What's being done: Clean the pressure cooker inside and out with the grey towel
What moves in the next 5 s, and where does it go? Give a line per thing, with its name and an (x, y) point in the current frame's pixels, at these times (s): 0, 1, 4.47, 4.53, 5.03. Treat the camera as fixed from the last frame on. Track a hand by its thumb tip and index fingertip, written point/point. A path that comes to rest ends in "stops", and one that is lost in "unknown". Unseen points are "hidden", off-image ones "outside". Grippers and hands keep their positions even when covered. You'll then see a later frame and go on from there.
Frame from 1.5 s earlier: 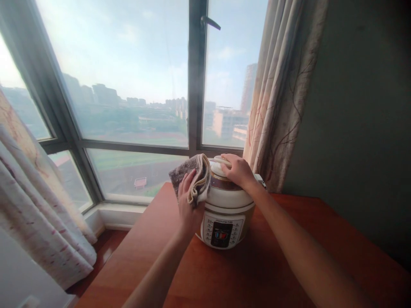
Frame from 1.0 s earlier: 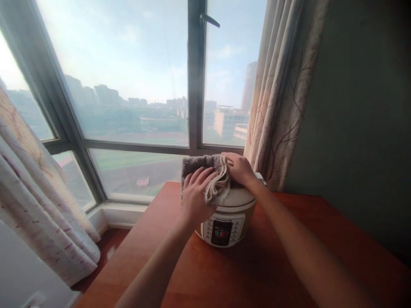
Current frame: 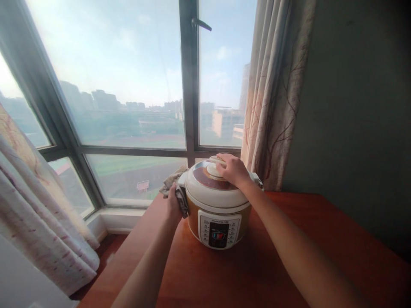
grey patterned towel: (176, 188) hidden (182, 171) stops

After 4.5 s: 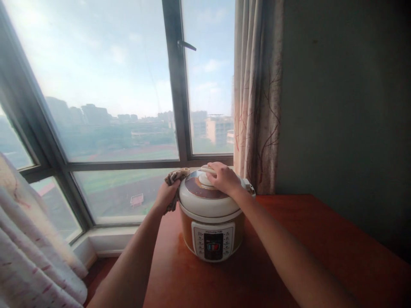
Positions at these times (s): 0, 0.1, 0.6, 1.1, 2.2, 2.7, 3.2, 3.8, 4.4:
grey patterned towel: (175, 182) (176, 182) (175, 182) (172, 183) (178, 182) (177, 183) (177, 182) (179, 175) (187, 178)
pressure cooker lid: (210, 188) (210, 188) (209, 190) (208, 181) (306, 230) (300, 251) (294, 250) (283, 248) (283, 248)
left hand: (180, 180)/(182, 176) (180, 181)/(181, 176) (179, 181)/(181, 174) (179, 180)/(181, 174) (185, 180)/(186, 177) (184, 180)/(186, 174) (184, 180)/(185, 175) (181, 174)/(179, 178) (189, 183)/(190, 176)
right hand: (207, 173)/(205, 167) (206, 175)/(205, 167) (206, 174)/(206, 167) (203, 167)/(203, 155) (301, 206)/(304, 198) (292, 225)/(294, 215) (286, 226)/(288, 215) (247, 182)/(246, 180) (238, 188)/(240, 188)

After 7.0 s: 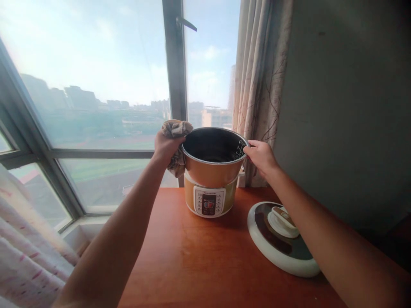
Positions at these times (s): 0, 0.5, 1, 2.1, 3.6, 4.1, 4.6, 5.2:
grey patterned towel: hidden (162, 175) (147, 240) (165, 237) hidden (190, 217) (206, 225) (202, 213)
black-lined inner pot: (214, 156) (214, 187) (211, 245) (211, 257) (212, 253) stops
right hand: (243, 150)/(239, 147) (252, 184)/(253, 168) (254, 241)/(254, 218) (247, 247)/(243, 232) (255, 225)/(252, 214) (225, 222)/(224, 229) (227, 207)/(234, 203) (214, 202)/(209, 192)

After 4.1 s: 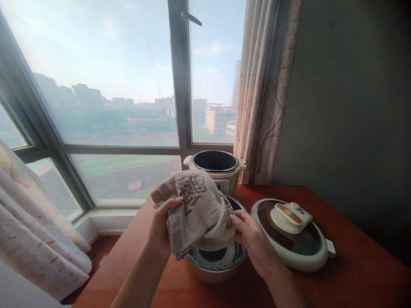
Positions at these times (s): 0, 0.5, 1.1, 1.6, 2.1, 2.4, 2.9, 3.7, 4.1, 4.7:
grey patterned towel: (195, 210) (211, 217) (207, 206) (206, 209) (210, 213) (217, 209) (217, 216) (207, 212) (233, 212) (249, 243)
right hand: (229, 215)/(227, 222) (231, 201)/(237, 198) (218, 195)/(213, 185) (233, 198)/(228, 194) (232, 192)/(222, 188) (226, 190)/(226, 191) (229, 190)/(228, 181) (220, 221)/(215, 201) (248, 193)/(240, 190) (249, 221)/(242, 206)

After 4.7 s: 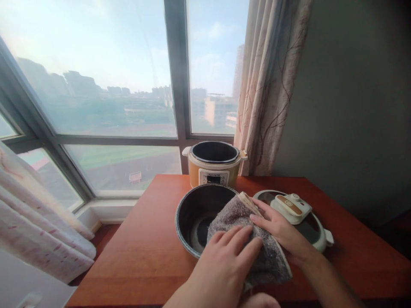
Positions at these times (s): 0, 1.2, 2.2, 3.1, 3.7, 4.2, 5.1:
grey patterned towel: (249, 235) (242, 252) (229, 252) (228, 248) (235, 252) (232, 252) (229, 256)
black-lined inner pot: (207, 222) (209, 218) (213, 228) (212, 226) (214, 230) stops
left hand: (267, 294)/(262, 240) (212, 240)/(213, 231) (191, 249)/(197, 259) (191, 273)/(210, 252) (185, 238)/(188, 246) (177, 240)/(190, 238) (175, 229)/(183, 240)
right hand: (249, 214)/(242, 198) (249, 211)/(244, 203) (223, 277)/(228, 255) (217, 275)/(223, 256) (230, 279)/(228, 252) (225, 278)/(232, 259) (227, 277)/(228, 261)

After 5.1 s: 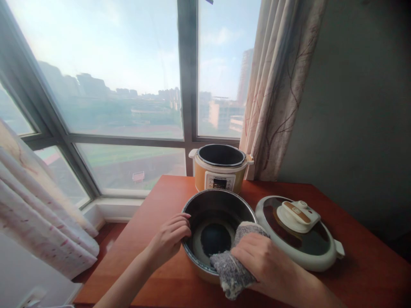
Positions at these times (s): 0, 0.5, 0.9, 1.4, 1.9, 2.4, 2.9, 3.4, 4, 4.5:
grey patterned towel: (236, 261) (232, 259) (237, 260) (240, 261) (236, 263) (246, 262) (237, 264) (239, 264) (237, 265) (234, 267)
left hand: (183, 230)/(190, 242) (203, 265)/(214, 267) (200, 258)/(205, 269) (187, 236)/(201, 234) (216, 274)/(223, 269) (186, 241)/(191, 245) (211, 283)/(222, 281) (196, 248)/(201, 260) (189, 259)/(203, 258) (208, 270)/(215, 273)
right hand: (234, 282)/(236, 266) (222, 281)/(235, 266) (230, 287)/(241, 268) (236, 279)/(240, 264) (226, 285)/(237, 268) (243, 286)/(245, 266) (233, 286)/(238, 270) (237, 289)/(239, 266) (232, 288)/(237, 268) (228, 290)/(237, 271)

